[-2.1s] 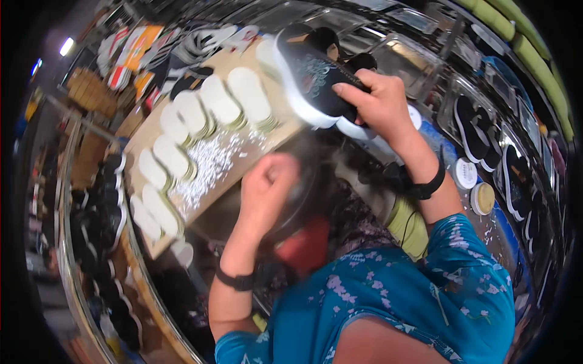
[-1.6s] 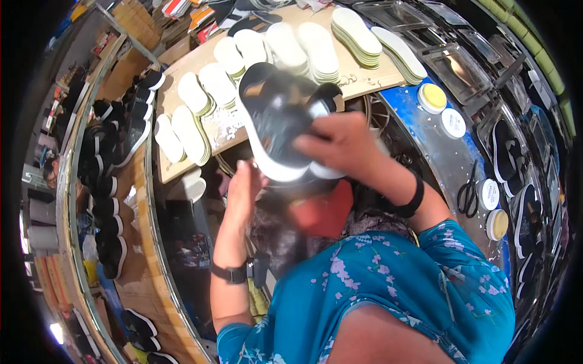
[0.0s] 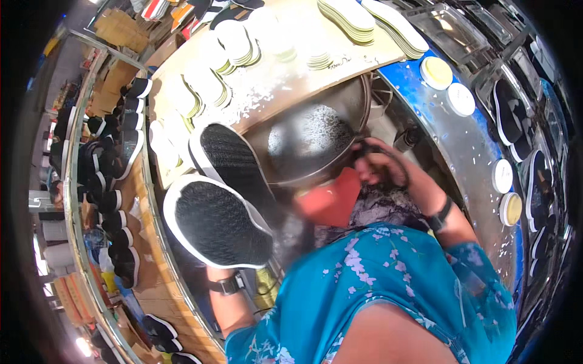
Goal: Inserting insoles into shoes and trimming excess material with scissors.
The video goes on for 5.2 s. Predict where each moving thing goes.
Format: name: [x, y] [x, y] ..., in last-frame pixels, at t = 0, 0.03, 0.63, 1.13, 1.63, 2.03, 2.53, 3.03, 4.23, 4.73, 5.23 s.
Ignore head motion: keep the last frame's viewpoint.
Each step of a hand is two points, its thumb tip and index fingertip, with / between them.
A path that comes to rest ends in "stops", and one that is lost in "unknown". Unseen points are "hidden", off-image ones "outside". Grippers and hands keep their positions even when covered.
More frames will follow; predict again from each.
pair of black slip-on shoes with tan tabs: [228, 200] [226, 201] [250, 218] [264, 204] [241, 193] [247, 178] [275, 146] stops
black-handled scissors: [375, 159] [356, 161] [286, 171] [300, 171] [419, 137] [475, 168] stops
white and green insole: hidden hidden hidden hidden hidden hidden hidden [227, 38] [162, 126] [257, 203] [263, 177]
white and green insole: hidden hidden hidden hidden hidden hidden hidden [235, 40] [299, 23] [318, 171] [300, 163]
left hand: [229, 216]/[233, 205] [229, 220]/[233, 209] [247, 229]/[252, 219] [251, 213]/[256, 202] [229, 209]/[251, 201] [233, 196]/[256, 189] [288, 162]/[272, 153] [231, 66]/[222, 65] [124, 175]/[136, 166] [256, 248]/[249, 235] [267, 201]/[269, 184]
right hand: [380, 158]/[366, 147] [352, 160]/[339, 151] [286, 183]/[286, 152] [294, 191]/[294, 157] [415, 142]/[425, 129] [477, 170]/[487, 163] [316, 178]/[303, 149] [259, 62]/[255, 57] [374, 22]/[360, 4] [364, 182]/[349, 167] [318, 200]/[306, 195]

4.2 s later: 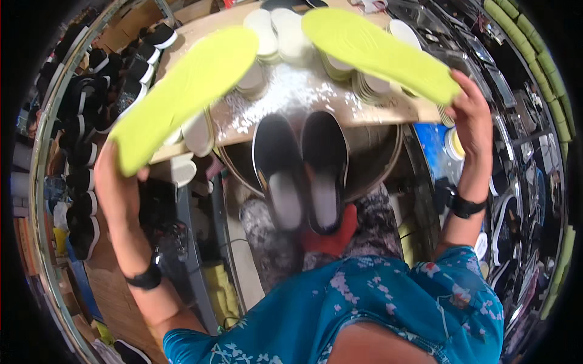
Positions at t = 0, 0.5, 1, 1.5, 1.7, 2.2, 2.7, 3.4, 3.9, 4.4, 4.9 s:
pair of black slip-on shoes with tan tabs: [301, 171] [301, 171] [301, 171] [304, 159] [301, 160] [299, 172] [302, 173] [301, 174] [299, 176] stops
black-handled scissors: [476, 252] [476, 252] [476, 252] [476, 252] [476, 252] [476, 252] [461, 239] [468, 231] [406, 229] [362, 222] [359, 223]
white and green insole: [187, 96] [289, 238] [284, 199] [280, 179] [278, 180] [277, 205] hidden hidden hidden hidden [273, 213]
white and green insole: [381, 55] [376, 228] [329, 198] [312, 177] [311, 173] [323, 191] stops
left hand: [115, 143]/[134, 134] [277, 286]/[268, 269] [280, 227]/[287, 209] [274, 216]/[272, 212] [280, 220]/[287, 200] [288, 189]/[273, 184] [285, 175]/[275, 180] [296, 181]/[282, 182] [277, 183]/[269, 185] [279, 180]/[274, 189] [277, 181]/[278, 190]
right hand: [454, 99]/[450, 74] [413, 252]/[412, 240] [335, 241]/[328, 234] [318, 224]/[308, 214] [314, 220]/[306, 213] [442, 198]/[445, 187] [459, 238]/[468, 237] [464, 243]/[464, 222] [374, 224]/[368, 203] [344, 226]/[347, 203] [350, 218]/[346, 202]

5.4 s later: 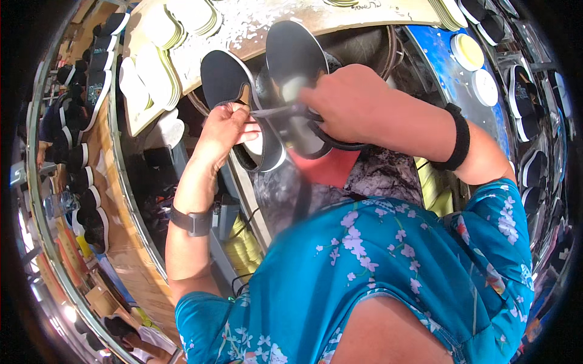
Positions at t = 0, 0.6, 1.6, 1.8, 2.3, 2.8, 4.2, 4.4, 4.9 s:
pair of black slip-on shoes with tan tabs: [269, 96] [266, 98] [271, 98] [271, 98] [269, 96] [271, 96] [269, 97] [266, 91] [159, 233]
black-handled scissors: [305, 114] [299, 106] [335, 89] [329, 95] [324, 96] [324, 97] [362, 89] [400, 93] [366, 98]
white and green insole: [254, 143] [256, 141] hidden hidden hidden hidden [241, 125] [240, 109] hidden
white and green insole: [297, 100] [297, 100] [297, 100] [297, 100] [297, 100] [297, 100] [297, 100] [305, 110] [196, 259]
left hand: [248, 105]/[251, 112] [248, 104]/[253, 112] [242, 108]/[237, 116] [247, 112]/[243, 119] [250, 116]/[244, 118] [245, 109]/[239, 110] [224, 129]/[235, 140] [297, 106]/[264, 97] [163, 250]/[161, 239]
right hand: [329, 113]/[327, 107] [317, 108]/[314, 99] [351, 98]/[343, 83] [347, 106]/[332, 86] [343, 105]/[336, 91] [337, 112]/[324, 86] [368, 121]/[360, 91] [388, 115]/[391, 84] [376, 99]/[368, 78]

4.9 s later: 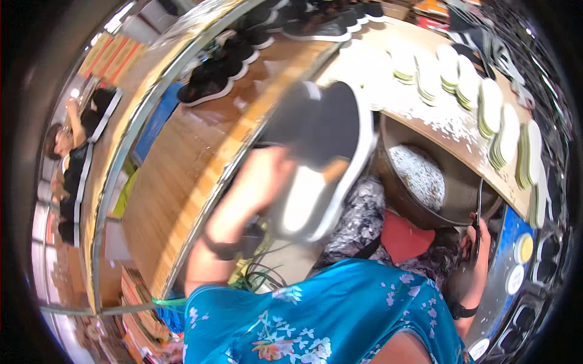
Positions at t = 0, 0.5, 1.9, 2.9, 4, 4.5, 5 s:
pair of black slip-on shoes with tan tabs: [314, 155] [143, 201] [281, 66] hidden hidden hidden hidden
black-handled scissors: [477, 218] [436, 210] [437, 214] [490, 196] hidden [426, 172] [471, 214]
pair of black sneakers with wavy white soles: hidden hidden hidden [555, 143] hidden [424, 139] [414, 164]
left hand: [285, 165]/[288, 158] [136, 201]/[133, 200] [230, 80]/[243, 70] unknown
right hand: [469, 228]/[472, 214] [427, 215]/[432, 198] [429, 218]/[438, 200] [483, 201]/[494, 186] unknown

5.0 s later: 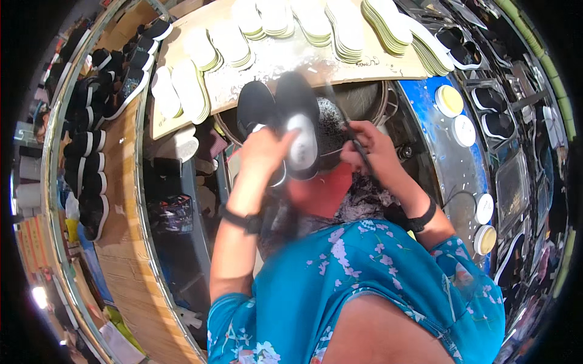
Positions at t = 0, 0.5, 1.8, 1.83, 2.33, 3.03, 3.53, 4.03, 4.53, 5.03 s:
black-handled scissors: [351, 135] [343, 151] [351, 173] [350, 173] [318, 166] [319, 178] [323, 176] [320, 141] [328, 156] [441, 24]
pair of black sneakers with wavy white soles: [279, 126] [242, 175] [241, 164] [227, 162] [221, 158] [247, 146] [250, 144] [133, 275] hidden hidden
left hand: [285, 130]/[267, 143] [233, 188]/[235, 183] [232, 174]/[237, 168] [232, 174]/[237, 168] [241, 174]/[248, 165] [260, 147]/[268, 138] [248, 141]/[256, 133] [123, 299]/[124, 303] [121, 304]/[116, 304] [281, 161]/[281, 152]
right hand: [341, 155]/[343, 126] [341, 163]/[336, 131] [354, 188]/[347, 166] [352, 189]/[345, 167] [328, 181]/[319, 154] [332, 200]/[320, 164] [325, 196]/[315, 169] [324, 156]/[314, 134] [315, 162]/[313, 143] [439, 33]/[445, 18]

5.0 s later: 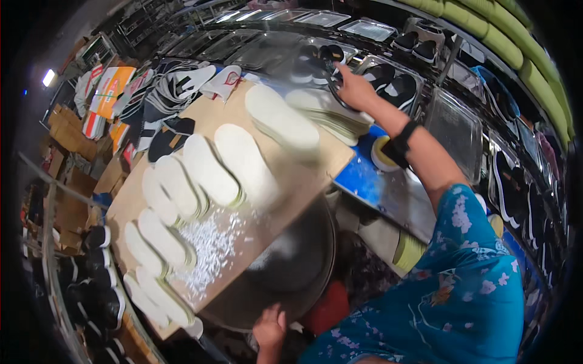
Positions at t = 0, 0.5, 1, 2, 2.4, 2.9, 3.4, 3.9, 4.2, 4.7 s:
black-handled scissors: [335, 77] [306, 54] [336, 88] [312, 289] [310, 285] [298, 310] [295, 312] [296, 309] [396, 213] [424, 190]
pair of black slip-on shoes with tan tabs: [317, 64] [304, 62] [290, 102] [254, 305] [258, 301] [252, 360] [272, 363] [285, 357] [264, 349] [262, 344]
left hand: [278, 319]/[273, 312] [279, 324]/[276, 316] [274, 300]/[260, 291] [243, 311]/[241, 314] [261, 304]/[250, 309] outside outside/[279, 363] [277, 356]/[283, 349] [267, 341]/[272, 334] [270, 346]/[275, 338]
right hand: [340, 90]/[335, 65] [309, 53]/[311, 39] [325, 110]/[320, 49] [312, 310]/[300, 282] [309, 300]/[297, 280] [309, 330]/[294, 302] [301, 330]/[286, 306] [304, 322]/[289, 301] [395, 226]/[394, 203] [432, 195]/[424, 180]

